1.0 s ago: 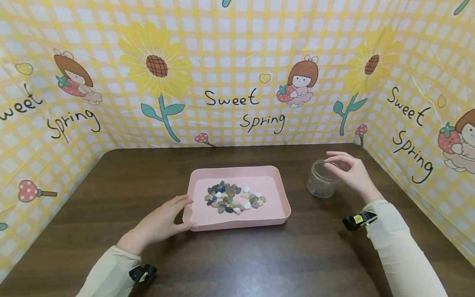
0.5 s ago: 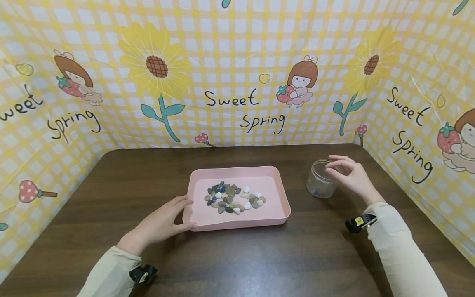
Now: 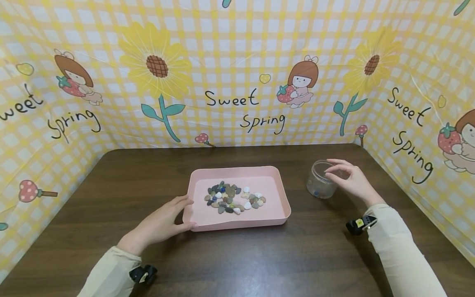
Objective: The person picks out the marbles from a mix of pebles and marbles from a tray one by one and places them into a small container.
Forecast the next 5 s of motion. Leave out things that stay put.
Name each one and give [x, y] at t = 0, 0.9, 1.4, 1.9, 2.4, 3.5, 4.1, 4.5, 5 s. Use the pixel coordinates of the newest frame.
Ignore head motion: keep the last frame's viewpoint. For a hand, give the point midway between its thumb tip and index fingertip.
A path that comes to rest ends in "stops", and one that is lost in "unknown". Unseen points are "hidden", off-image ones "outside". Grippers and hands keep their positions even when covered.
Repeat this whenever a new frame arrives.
right hand: [316, 173] [310, 165] [286, 162] [264, 161] [247, 165] [242, 194] [243, 201] [243, 200] [243, 192]

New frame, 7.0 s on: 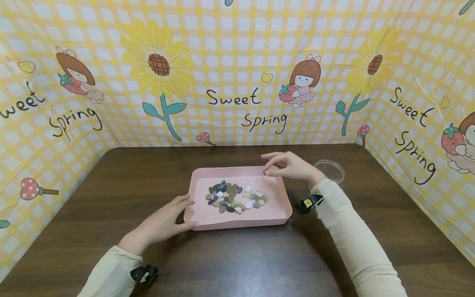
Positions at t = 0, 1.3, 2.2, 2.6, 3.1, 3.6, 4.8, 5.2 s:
dark glass marble: [264, 173] [292, 165] [317, 160] [324, 160] [326, 162] hidden hidden hidden
right hand: [257, 172] [284, 164] [309, 161] [315, 158] [318, 160] [321, 161] [300, 153] [279, 158]

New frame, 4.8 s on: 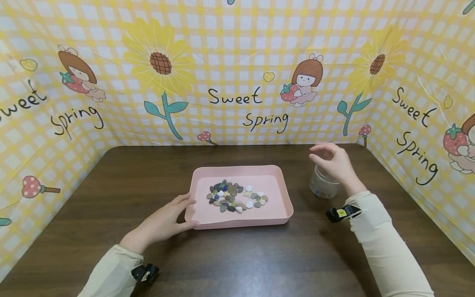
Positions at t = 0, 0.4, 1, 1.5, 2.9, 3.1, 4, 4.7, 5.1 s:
yellow-green glass marble: hidden hidden hidden hidden [256, 197] [257, 197] [255, 195] [256, 184] [260, 180]
right hand: [302, 153] [281, 157] [254, 164] [245, 170] [250, 198] [250, 198] [249, 195] [249, 184] [253, 179]

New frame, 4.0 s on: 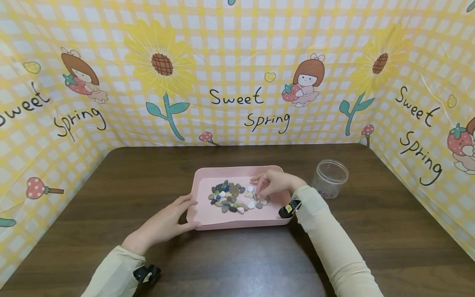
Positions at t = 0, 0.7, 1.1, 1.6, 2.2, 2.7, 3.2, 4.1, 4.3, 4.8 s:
yellow-green glass marble: [257, 196] [258, 184] [261, 180] [268, 176] [278, 171] [286, 169] [300, 163] [325, 161] stops
right hand: [250, 196] [250, 184] [254, 180] [260, 176] [271, 171] [279, 168] [293, 162] [317, 160] stops

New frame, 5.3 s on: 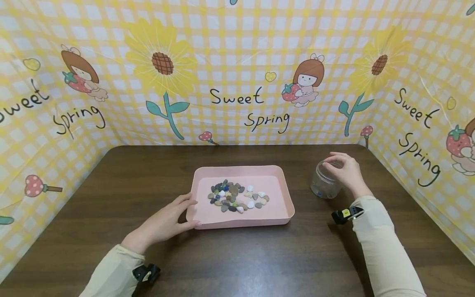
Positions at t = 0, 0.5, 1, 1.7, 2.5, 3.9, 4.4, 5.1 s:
right hand: [315, 163] [304, 153] [280, 154] [247, 164] [224, 172] [220, 198] [222, 194] [224, 188]

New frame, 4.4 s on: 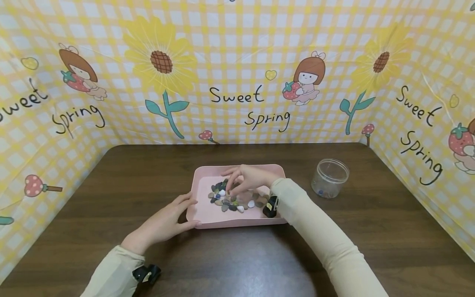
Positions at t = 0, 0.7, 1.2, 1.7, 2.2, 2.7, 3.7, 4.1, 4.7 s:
dark amber glass marble: [227, 194] [230, 189] [236, 182] [247, 173] [257, 170] [269, 167] [306, 161] [318, 161] [325, 161]
right hand: [222, 193] [224, 187] [230, 181] [240, 174] [250, 171] [262, 167] [298, 161] [309, 160] [316, 159]

